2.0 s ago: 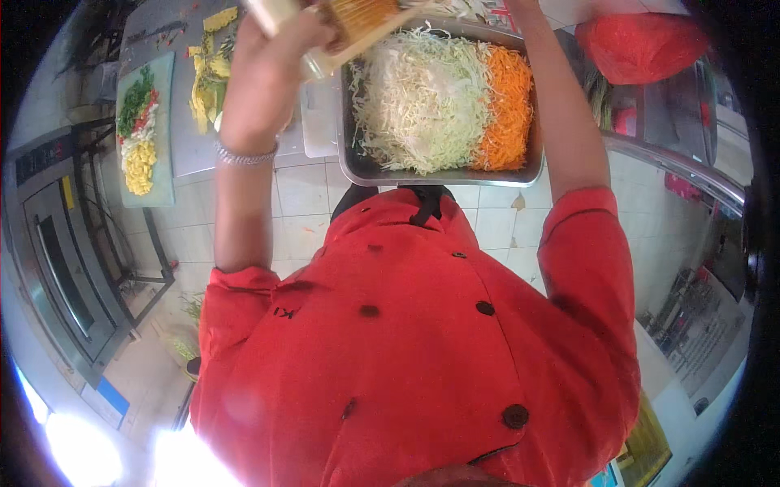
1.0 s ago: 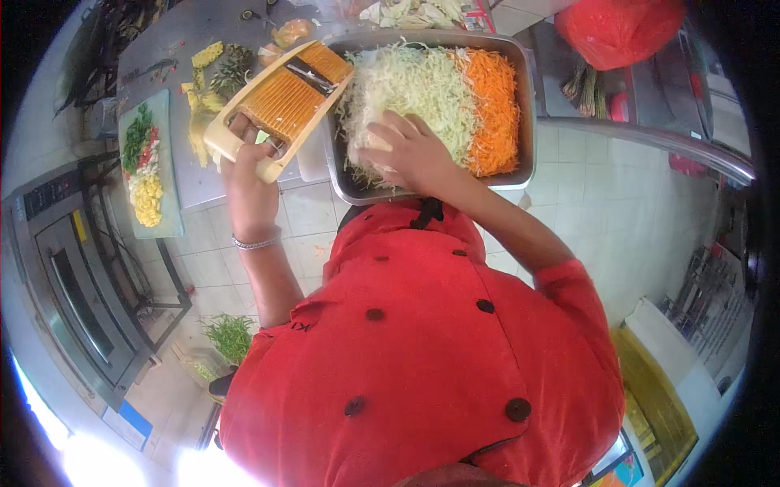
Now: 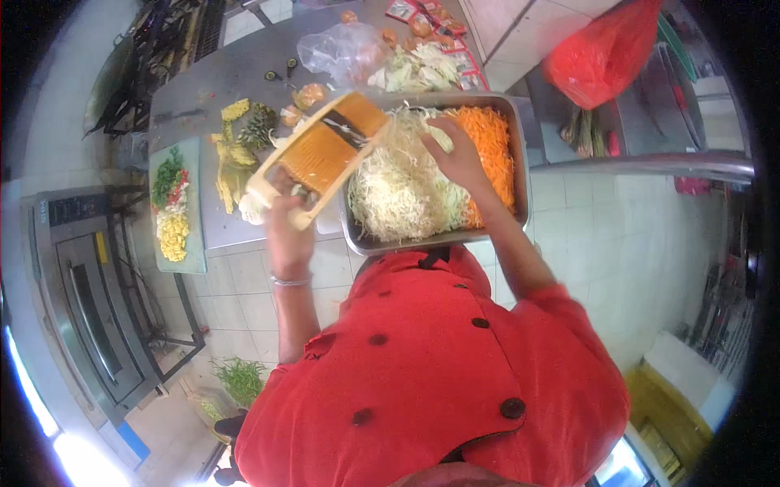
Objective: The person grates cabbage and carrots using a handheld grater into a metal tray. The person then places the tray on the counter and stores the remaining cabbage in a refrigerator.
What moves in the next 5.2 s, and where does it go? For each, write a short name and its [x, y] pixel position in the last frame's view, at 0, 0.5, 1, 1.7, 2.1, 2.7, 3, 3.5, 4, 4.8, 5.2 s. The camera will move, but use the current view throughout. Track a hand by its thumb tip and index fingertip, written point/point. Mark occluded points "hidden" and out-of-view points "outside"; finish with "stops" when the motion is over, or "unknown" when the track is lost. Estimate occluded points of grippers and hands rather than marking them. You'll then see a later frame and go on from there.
wooden handheld grater: [321, 156] [429, 79] [421, 49] [421, 49] [421, 49] [421, 49] [421, 49] [421, 49] [370, 262] [345, 372] [308, 348]
metal tray of shredded cabbage and carrot: [434, 170] [434, 170] [425, 171] [417, 188] [356, 255] [338, 249] [328, 212] [335, 198] [346, 189] [257, 309] [257, 309]
leftover cabbage pieces: [252, 207] [252, 207] [252, 207] [252, 207] [252, 207] [252, 207] [252, 207] [252, 207] [252, 207] [252, 207] [291, 330]
left hand: [304, 203]/[296, 190] [433, 161]/[415, 126] [343, 202]/[332, 201] [317, 197]/[323, 197] [287, 293]/[291, 285] [259, 290]/[274, 276] [247, 219]/[247, 215] [277, 189]/[278, 186] [275, 173]/[276, 167] [248, 224]/[246, 207] [314, 336]/[289, 316]
right hand: [428, 135]/[430, 124] [453, 84]/[456, 65] [497, 96]/[501, 85] [531, 135]/[541, 127] [420, 140]/[429, 123] [400, 131]/[402, 123] [428, 89]/[429, 85] [433, 95]/[436, 92] [402, 242]/[407, 227] [423, 374]/[432, 354] [388, 343]/[395, 319]

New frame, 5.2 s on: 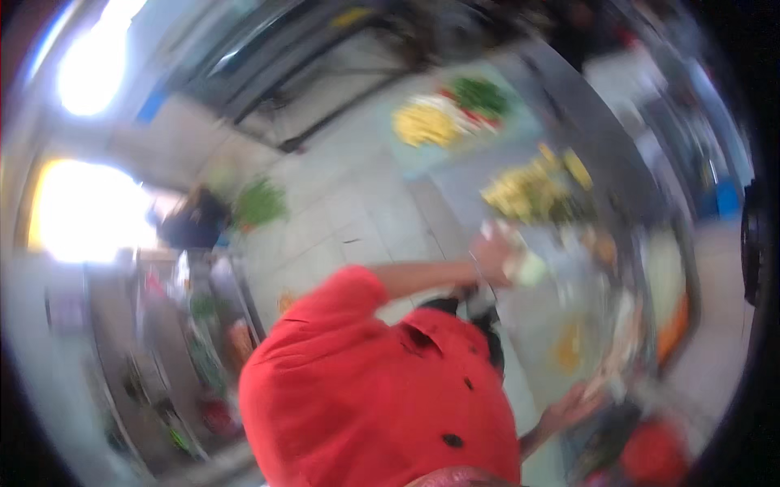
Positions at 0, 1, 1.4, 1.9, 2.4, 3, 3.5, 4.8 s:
wooden handheld grater: [619, 341] [598, 273] [473, 275] [274, 395] [204, 442] [169, 426] hidden [175, 441]
leftover cabbage pieces: [522, 262] [493, 271] [317, 426] outside [266, 479] [225, 441] [233, 422] outside
left hand: [507, 286]/[520, 250] [512, 260]/[504, 235] [414, 333]/[412, 300] [336, 451]/[323, 435] [309, 455]/[305, 440] [249, 440]/[253, 436] [267, 415]/[270, 410] [303, 478]/[306, 472]
right hand: [581, 390]/[598, 385] [604, 307]/[604, 297] [527, 307]/[526, 299] [313, 370]/[321, 362] [229, 412]/[225, 407] [182, 422]/[173, 419] [297, 348]/[294, 337] [274, 383]/[276, 378]

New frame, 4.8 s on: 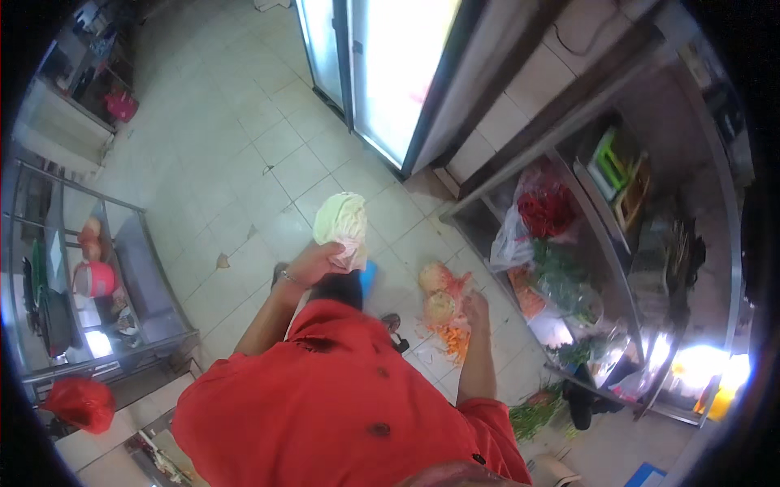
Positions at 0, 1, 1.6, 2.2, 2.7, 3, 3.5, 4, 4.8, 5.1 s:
leftover cabbage pieces: [341, 228] [204, 126] [257, 104] [394, 21] outside outside hidden hidden hidden hidden
glass refrigerator door: [400, 73] outside [413, 15] [544, 181] [515, 289] [517, 311] [532, 202] [374, 5] [427, 55] [422, 84]
left hand: [338, 246]/[349, 234] [199, 136]/[212, 131] [248, 118]/[264, 113] [400, 29]/[398, 26] [424, 2]/[418, 1] [420, 4]/outside [390, 45]/[390, 38] [286, 151]/[305, 131] [366, 65]/[369, 66] [317, 175]/[320, 178]
right hand: [466, 290]/[464, 294] outside [288, 110]/[323, 102] [376, 234]/[401, 246] [324, 277]/[356, 309] [332, 304]/[369, 325] [357, 232]/[382, 254] [261, 109]/[298, 96] [201, 265]/[200, 269] [194, 255]/[195, 252]

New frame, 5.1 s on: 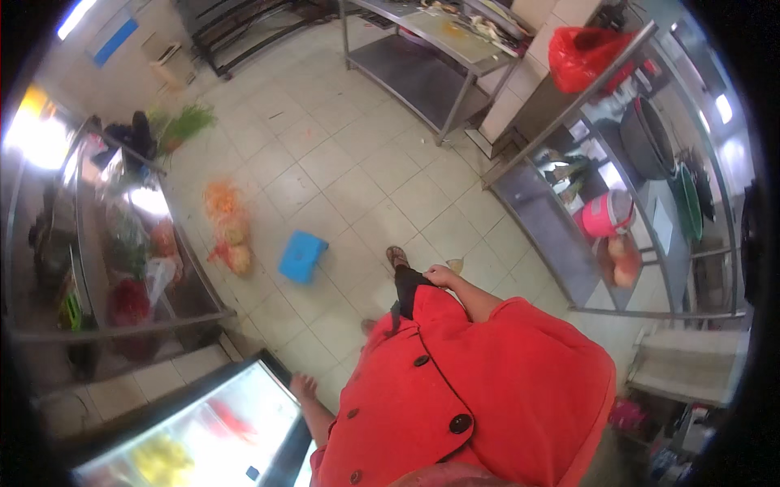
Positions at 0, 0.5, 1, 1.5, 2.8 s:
white-handled kitchen knife: hidden [489, 38] [489, 38] [489, 38] [422, 31]
left hand: [294, 373]/[297, 370] [368, 225]/[364, 224] [342, 226]/[340, 229] [331, 124]/[331, 127] [357, 67]/[360, 70]
right hand: [420, 276]/[425, 279] [442, 223]/[445, 226] [439, 161]/[443, 164] [490, 55]/[496, 47] [437, 42]/[443, 47]

